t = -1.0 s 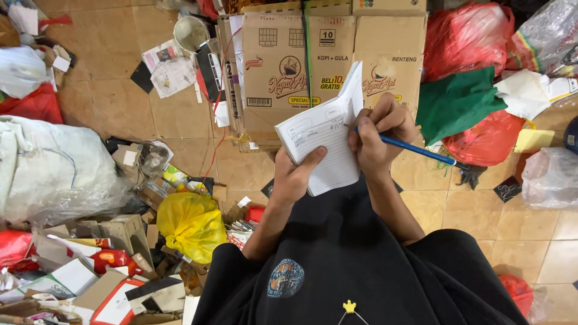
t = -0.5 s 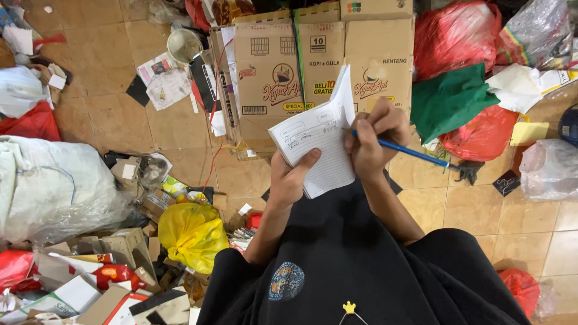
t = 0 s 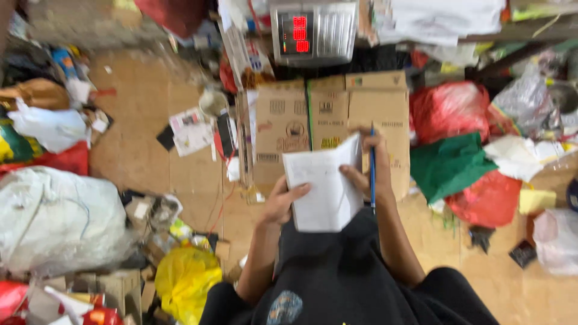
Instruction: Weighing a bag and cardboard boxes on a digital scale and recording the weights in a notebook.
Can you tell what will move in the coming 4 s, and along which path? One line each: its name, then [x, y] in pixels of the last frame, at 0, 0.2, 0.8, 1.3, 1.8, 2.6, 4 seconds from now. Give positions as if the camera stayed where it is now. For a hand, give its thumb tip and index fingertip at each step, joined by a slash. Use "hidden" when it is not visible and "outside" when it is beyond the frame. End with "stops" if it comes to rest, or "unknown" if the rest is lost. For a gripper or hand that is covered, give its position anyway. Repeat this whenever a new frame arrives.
small notebook with green cover: [323, 188] [325, 185] [339, 195] [340, 197] [286, 142] outside hidden
blue pen: [372, 170] [371, 175] [348, 197] [341, 199] hidden hidden hidden
left hand: [307, 185]/[310, 170] [281, 179]/[303, 176] [319, 179]/[333, 167] [323, 186]/[333, 177] [283, 142]/[275, 128] outside [323, 151]/[315, 152]
right hand: [340, 162]/[365, 147] [337, 161]/[370, 150] [361, 183]/[346, 172] [348, 184]/[341, 176] [292, 162]/[303, 141] outside [311, 176]/[311, 172]

